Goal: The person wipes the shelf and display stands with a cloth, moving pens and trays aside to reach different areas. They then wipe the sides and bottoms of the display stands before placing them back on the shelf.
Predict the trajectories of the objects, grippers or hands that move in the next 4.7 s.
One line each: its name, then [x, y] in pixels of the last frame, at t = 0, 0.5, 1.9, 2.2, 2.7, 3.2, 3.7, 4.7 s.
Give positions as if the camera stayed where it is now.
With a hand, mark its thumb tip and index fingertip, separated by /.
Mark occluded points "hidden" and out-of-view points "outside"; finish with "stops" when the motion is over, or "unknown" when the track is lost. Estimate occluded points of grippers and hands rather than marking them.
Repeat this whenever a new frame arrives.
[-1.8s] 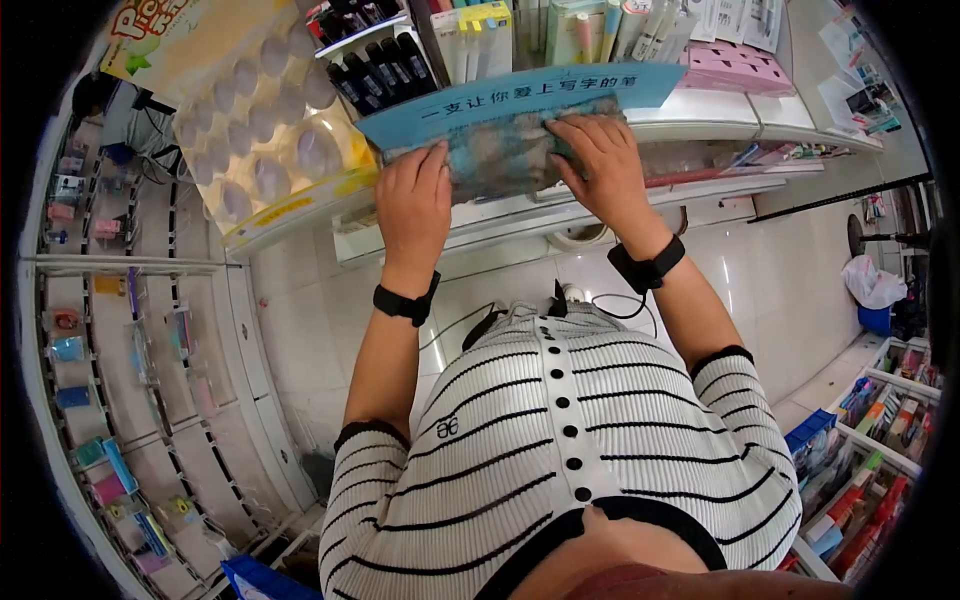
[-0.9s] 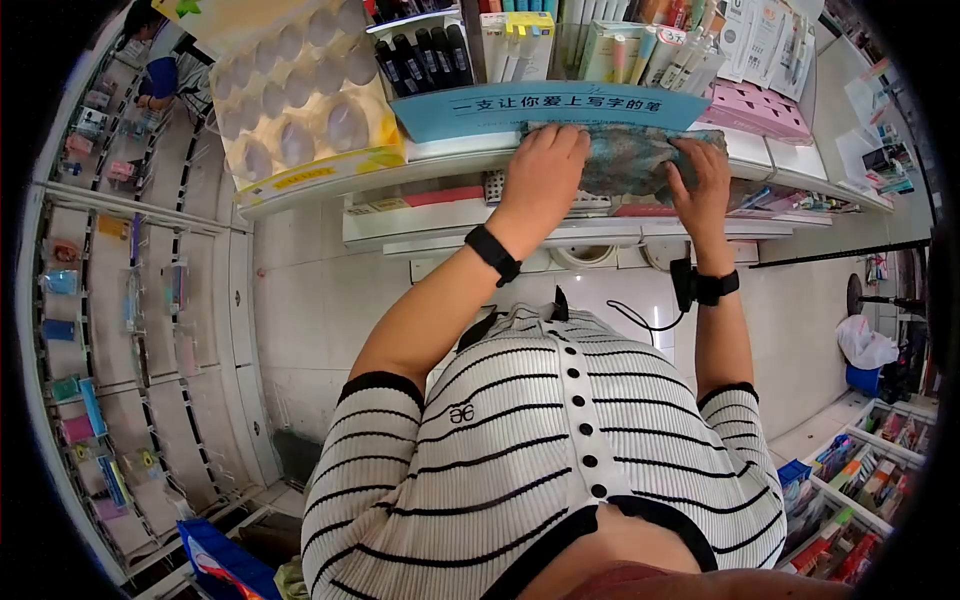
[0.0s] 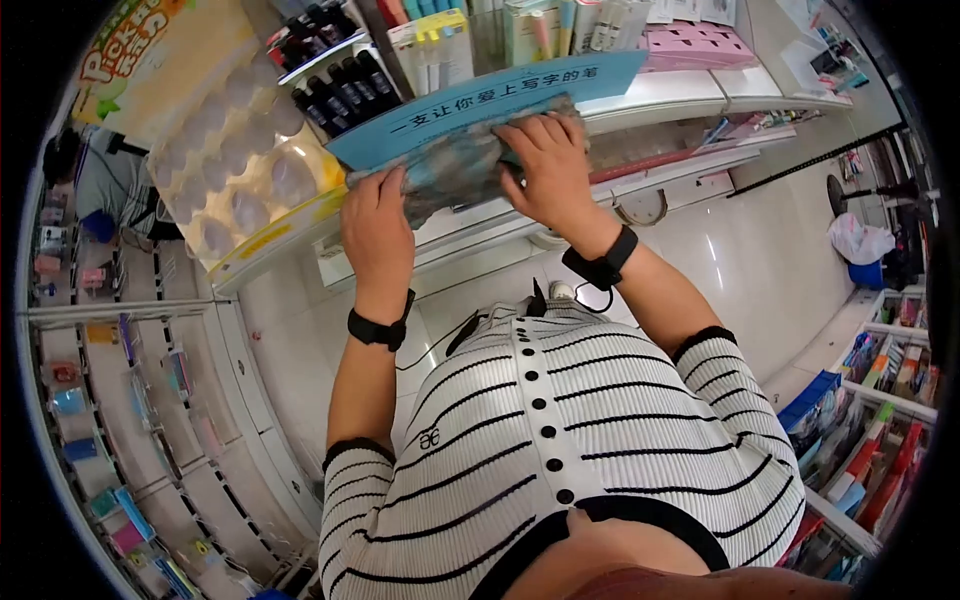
blue and gray striped cloth: [454, 168] [470, 160] [668, 112] [682, 114] [669, 114] [563, 136] [450, 208] [453, 150]
left hand: [398, 198]/[401, 171] [412, 195]/[409, 164] [650, 145]/[659, 101] [647, 139]/[658, 100] [631, 142]/[648, 103] [508, 160]/[523, 130] [378, 239]/[394, 218] [376, 180]/[408, 139]
right hand: [509, 168]/[503, 133] [518, 165]/[514, 133] [686, 100]/[676, 85] [709, 107]/[710, 93] [695, 121]/[702, 94] [610, 148]/[612, 106] [523, 204]/[502, 175] [528, 126]/[498, 103]

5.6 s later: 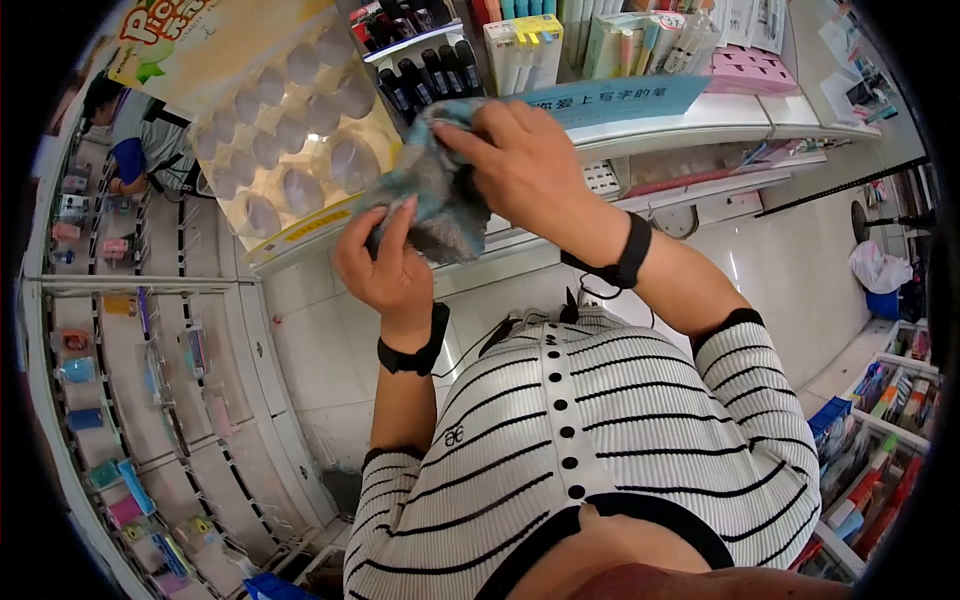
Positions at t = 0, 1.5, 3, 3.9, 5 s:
blue and gray striped cloth: [437, 186] [596, 127] [554, 143] [565, 167] [541, 95]
left hand: [393, 226]/[410, 200] [532, 176]/[568, 151] [509, 198]/[539, 172] [478, 219]/[514, 189] [535, 142]/[526, 115]
right hand: [478, 163]/[445, 130] [649, 112]/[633, 81] [596, 128]/[584, 90] [649, 177]/[635, 134] [534, 59]/[507, 12]

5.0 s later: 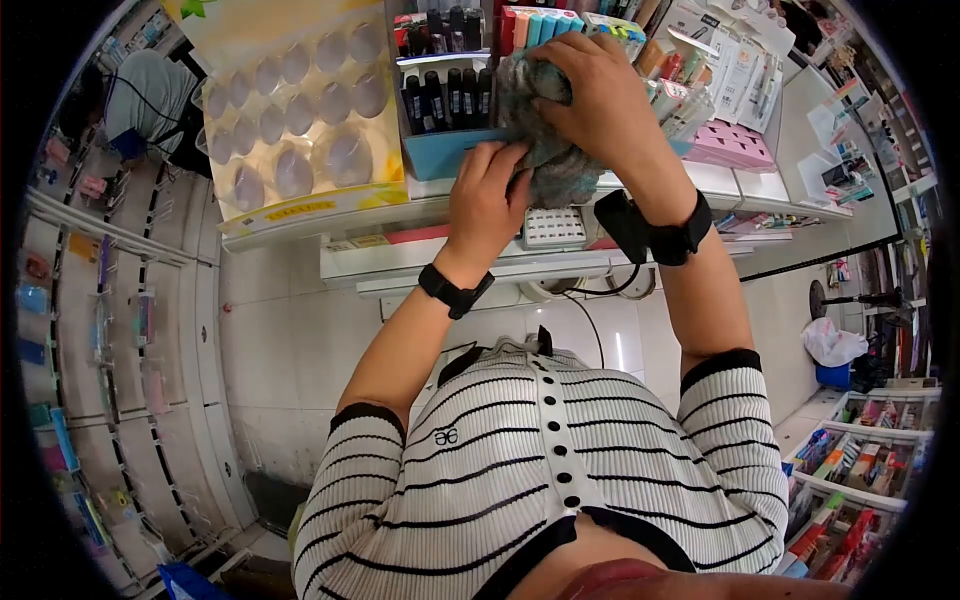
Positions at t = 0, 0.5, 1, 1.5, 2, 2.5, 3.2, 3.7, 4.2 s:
blue and gray striped cloth: [540, 132] [542, 131] [561, 117] [553, 127] [576, 154] [595, 205] [539, 189] [519, 199] [537, 205]
left hand: [524, 175]/[522, 148] [531, 173]/[527, 146] [542, 179]/[546, 147] [528, 168]/[529, 136] [524, 191]/[535, 166] [527, 217]/[555, 200] [470, 217]/[498, 194] [450, 205]/[470, 175] [477, 217]/[466, 189]
right hand: [542, 99]/[532, 52] [562, 108]/[548, 78] [584, 98]/[588, 58] [551, 98]/[556, 53] [599, 168]/[601, 135] [622, 222]/[646, 171] [615, 220]/[607, 172] [574, 225]/[570, 188] [607, 209]/[624, 187]

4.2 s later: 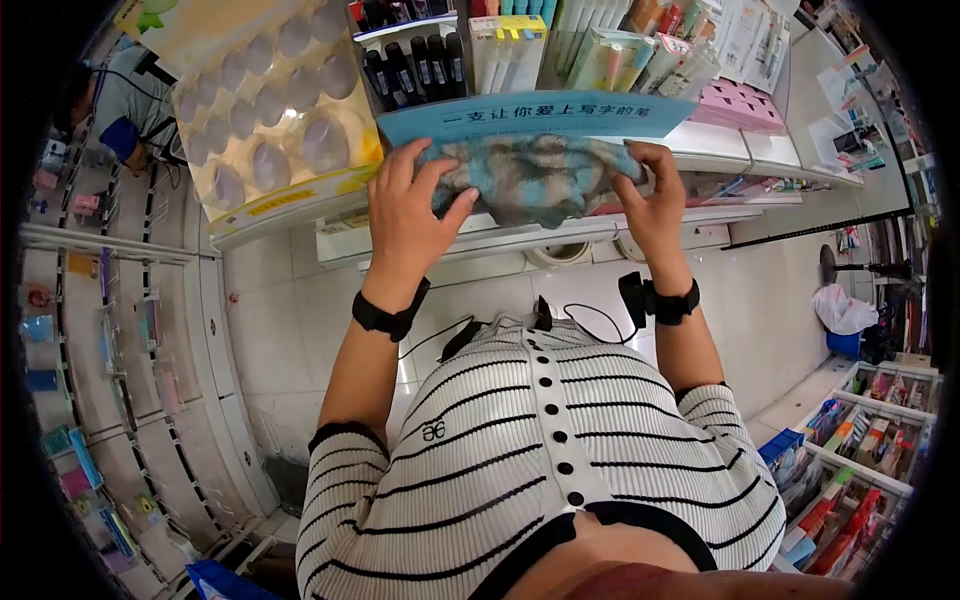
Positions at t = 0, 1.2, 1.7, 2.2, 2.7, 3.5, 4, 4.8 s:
blue and gray striped cloth: [528, 175] [522, 216] [466, 173] [589, 169] [662, 207] [503, 165] [523, 171] [513, 166]
left hand: [463, 193]/[449, 164] [453, 240]/[435, 221] [423, 173]/[424, 156] [562, 180]/[573, 153] [625, 225]/[648, 209] [452, 184]/[463, 150] [440, 185]/[459, 156] [462, 192]/[463, 147]
right hand: [607, 176]/[623, 152] [601, 208]/[598, 182] [490, 178]/[482, 153] [612, 170]/[613, 142] [688, 207]/[691, 187] [532, 178]/[534, 137] [600, 180]/[586, 148] [559, 186]/[565, 143]

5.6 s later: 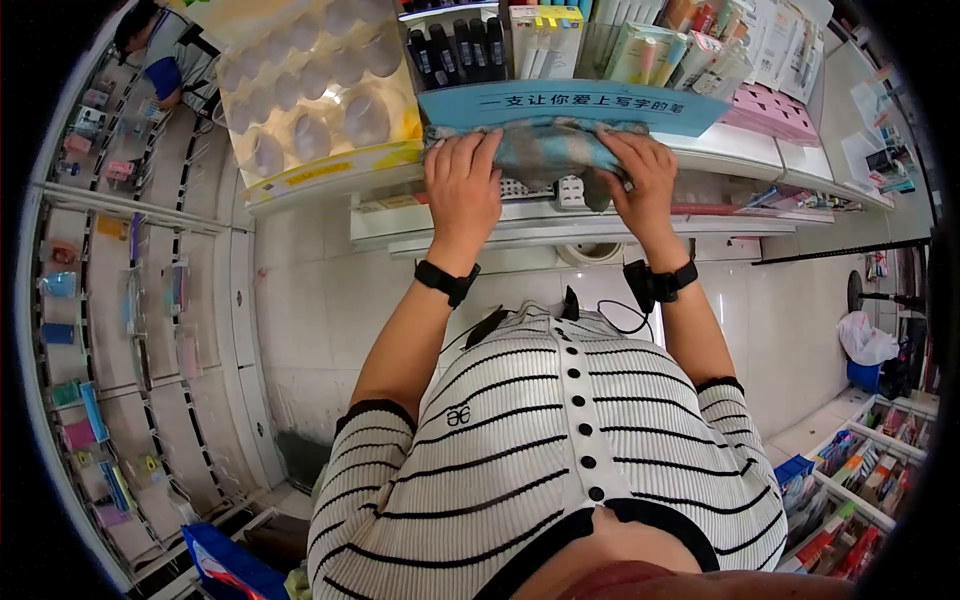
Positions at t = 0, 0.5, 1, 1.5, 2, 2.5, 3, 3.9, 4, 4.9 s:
blue and gray striped cloth: [546, 148] [548, 151] [550, 150] [549, 151] [549, 151] [520, 159] stops
left hand: [496, 174]/[500, 133] [498, 175]/[499, 137] [498, 175]/[499, 137] [497, 174]/[497, 136] [497, 175]/[497, 135] [487, 226]/[498, 202] [473, 239]/[501, 224] [487, 225]/[488, 220] [489, 226]/[489, 222] [402, 320]/[394, 322]

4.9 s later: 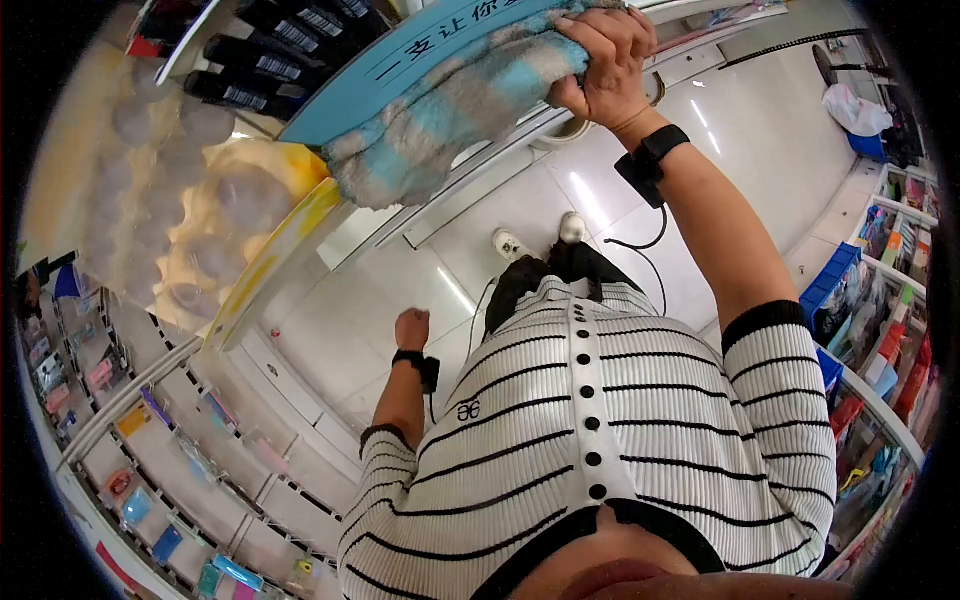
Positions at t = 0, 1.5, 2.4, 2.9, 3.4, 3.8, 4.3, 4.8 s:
blue and gray striped cloth: [458, 109] [738, 3] [720, 3] [714, 9] [672, 22] [533, 74] [516, 82] [515, 80]
left hand: [427, 312]/[421, 318] [722, 29]/outside [701, 42]/outside [707, 29]/outside [651, 42]/[648, 6] [492, 119]/[479, 83] [486, 146]/[472, 93] [484, 144]/[470, 89]
right hand: [551, 84]/[558, 25] [755, 8]/outside [743, 18]/outside [727, 18]/outside [704, 30]/outside [596, 75]/[592, 32] [584, 80]/[576, 31] [572, 74]/[576, 29]

